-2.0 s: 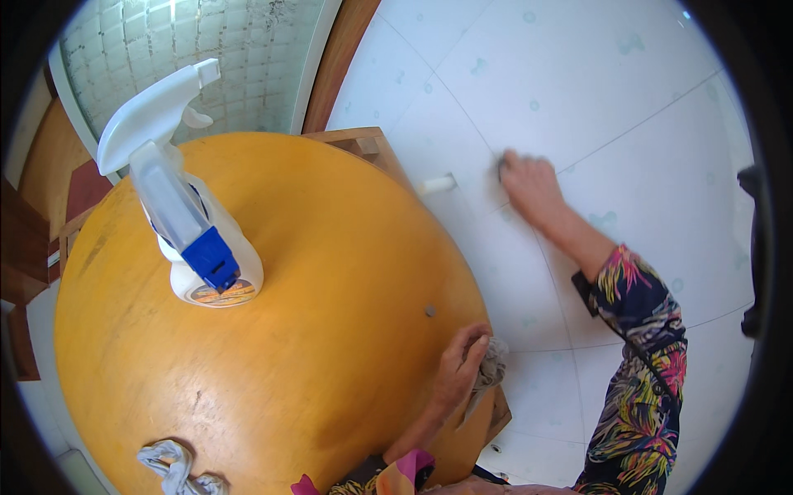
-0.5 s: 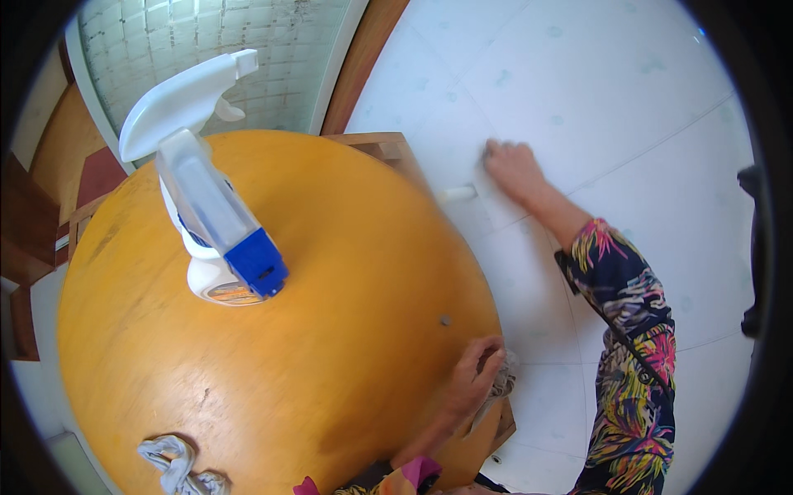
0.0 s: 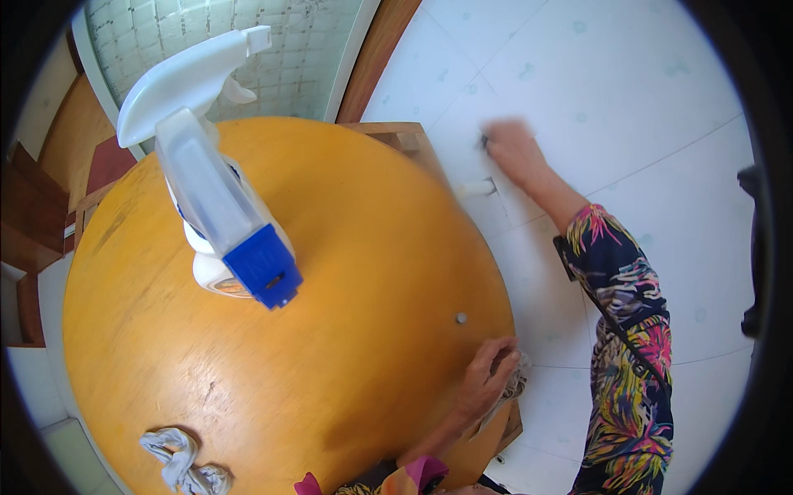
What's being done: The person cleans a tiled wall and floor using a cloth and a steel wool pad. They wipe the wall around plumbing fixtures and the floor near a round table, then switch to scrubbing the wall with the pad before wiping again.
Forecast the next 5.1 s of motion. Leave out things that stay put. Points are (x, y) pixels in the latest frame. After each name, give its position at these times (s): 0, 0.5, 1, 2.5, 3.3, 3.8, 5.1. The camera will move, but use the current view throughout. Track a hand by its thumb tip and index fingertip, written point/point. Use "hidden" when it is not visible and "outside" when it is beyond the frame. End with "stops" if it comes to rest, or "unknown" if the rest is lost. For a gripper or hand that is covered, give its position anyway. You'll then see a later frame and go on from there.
steel wool pad: (484, 141) (480, 231) (480, 231) (573, 49) (525, 351) (580, 330) (536, 146)
crumpled grey-beige cloth: (514, 375) (494, 373) (494, 369) (470, 353) (474, 321) (514, 295) (531, 277)
left hand: (515, 355)/(515, 342) (497, 346)/(499, 335) (492, 342)/(496, 334) (464, 330)/(472, 324) (461, 295)/(470, 295) (514, 294)/(515, 276) (549, 155)/(527, 135)
right hand: (499, 147)/(497, 150) (493, 235)/(497, 237) (491, 235)/(494, 239) (582, 69)/(579, 60) (521, 358)/(521, 339) (597, 337)/(579, 324) (722, 252)/(723, 237)

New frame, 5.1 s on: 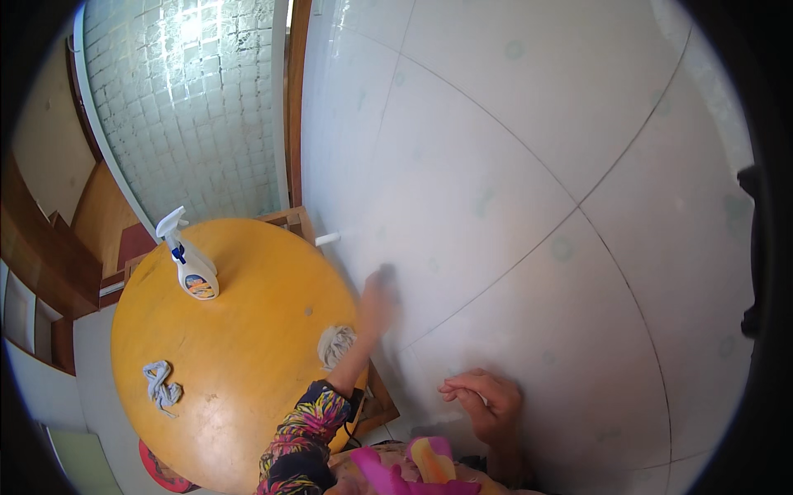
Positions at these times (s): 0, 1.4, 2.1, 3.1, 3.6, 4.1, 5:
steel wool pad: (385, 276) (380, 188) (389, 176) (365, 157) (372, 168) (386, 161) (437, 135)
left hand: (392, 284)/(382, 266) (386, 198)/(377, 190) (390, 181)/(384, 164) (366, 159)/(360, 153) (375, 171)/(368, 160) (385, 169)/(382, 153) (440, 159)/(440, 126)
right hand: (458, 389)/(450, 381) (456, 405)/(448, 402) (453, 413)/(449, 408) (437, 431)/(436, 420) (433, 433)/(431, 423) (428, 435)/(425, 415) (429, 439)/(425, 431)

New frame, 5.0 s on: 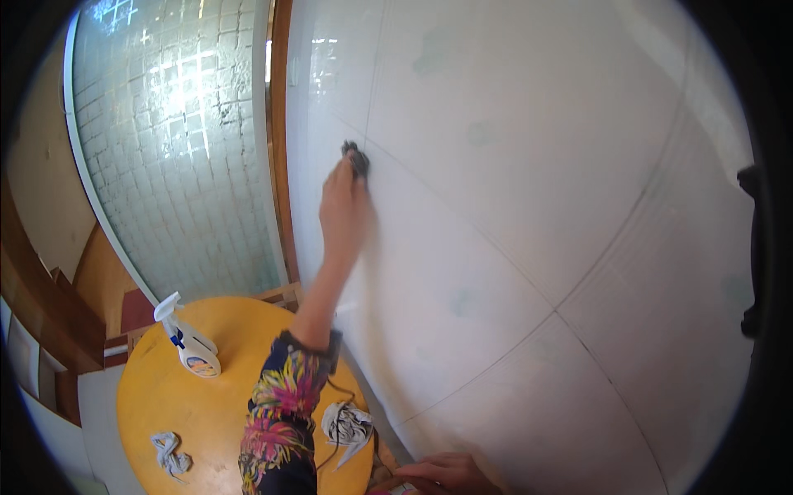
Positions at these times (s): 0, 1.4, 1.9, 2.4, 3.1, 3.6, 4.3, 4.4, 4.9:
steel wool pad: (356, 160) (498, 213) (643, 251) (666, 232) (605, 226) (552, 323) (663, 122) (708, 181) hidden
left hand: (364, 182)/(357, 150) (469, 253)/(512, 201) (583, 264)/(657, 221) (615, 254)/(672, 215) (560, 264)/(604, 221) (496, 350)/(550, 320) (636, 152)/(672, 101) (665, 195)/(719, 157) unknown
right hand: (409, 483)/(402, 473) (414, 491)/(406, 483) (421, 494)/(413, 488) outside/(410, 491) outside outside/(413, 493) outside/(425, 487) stops

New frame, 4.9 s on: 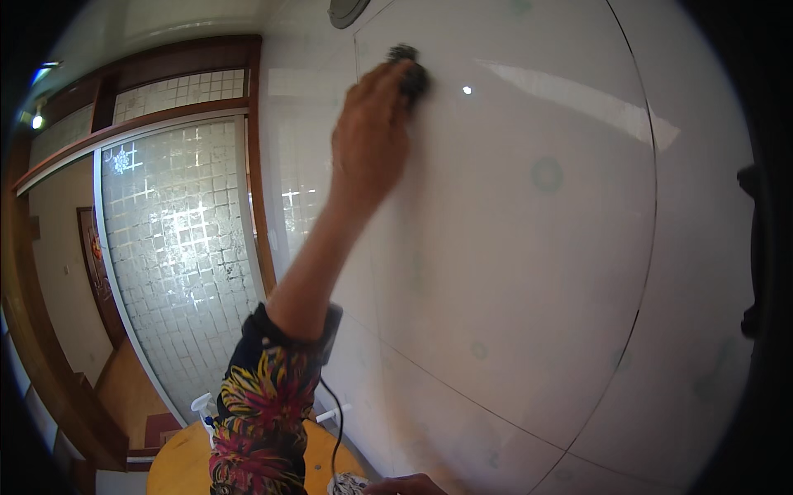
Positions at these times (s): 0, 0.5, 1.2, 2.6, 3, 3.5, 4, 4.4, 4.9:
steel wool pad: (409, 74) (405, 90) (374, 91) (492, 277) (339, 250) (335, 267) (335, 277) (305, 276) (306, 258)
left hand: (398, 112)/(400, 77) (400, 108)/(413, 79) (366, 108)/(369, 84) (451, 311)/(477, 268) (342, 265)/(337, 243) (338, 289)/(332, 265) (332, 296)/(327, 274) (307, 284)/(304, 272) (304, 268)/(302, 255)
right hand: outside/(368, 490) outside/(368, 491) outside/(368, 490) outside (386, 486)/(374, 481) (377, 474)/(370, 468) (396, 462)/(386, 457) stops

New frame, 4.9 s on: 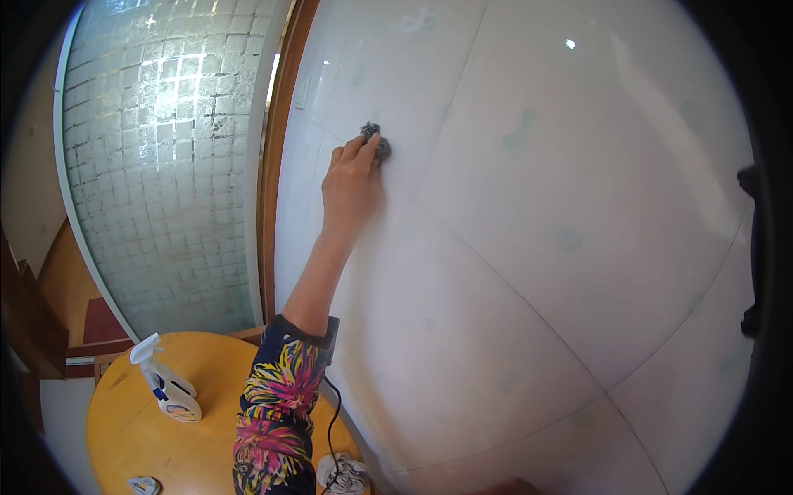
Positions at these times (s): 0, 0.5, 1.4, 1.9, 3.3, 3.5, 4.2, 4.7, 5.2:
steel wool pad: (375, 142) (384, 124) (383, 119) (439, 224) (405, 221) (403, 230) (429, 177) (500, 127) (372, 185)
left hand: (366, 157)/(368, 135) (374, 141)/(375, 120) (372, 135)/(372, 117) (414, 246)/(432, 214) (397, 241)/(403, 216) (397, 248)/(404, 224) (423, 214)/(433, 185) (489, 154)/(503, 127) (377, 202)/(374, 188)
right hand: outside outside outside outside (468, 493)/(461, 488) stops

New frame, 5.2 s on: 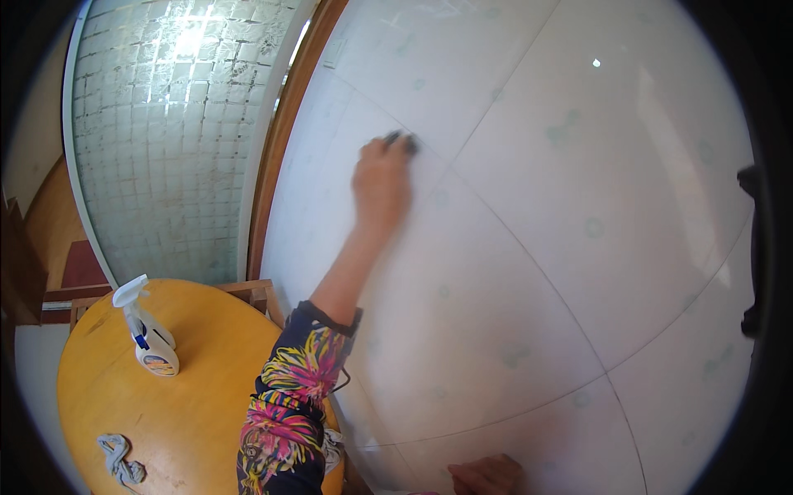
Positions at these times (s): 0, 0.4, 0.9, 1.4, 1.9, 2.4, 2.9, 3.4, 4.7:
steel wool pad: (401, 144) (361, 243) (326, 242) (312, 228) (320, 199) (334, 248) (315, 245) (305, 216) (407, 204)
left hand: (404, 161)/(402, 147) (362, 256)/(361, 238) (329, 246)/(329, 237) (315, 234)/(312, 230) (318, 215)/(316, 206) (335, 262)/(334, 246) (318, 252)/(315, 242) (306, 225)/(304, 222) (389, 238)/(401, 207)

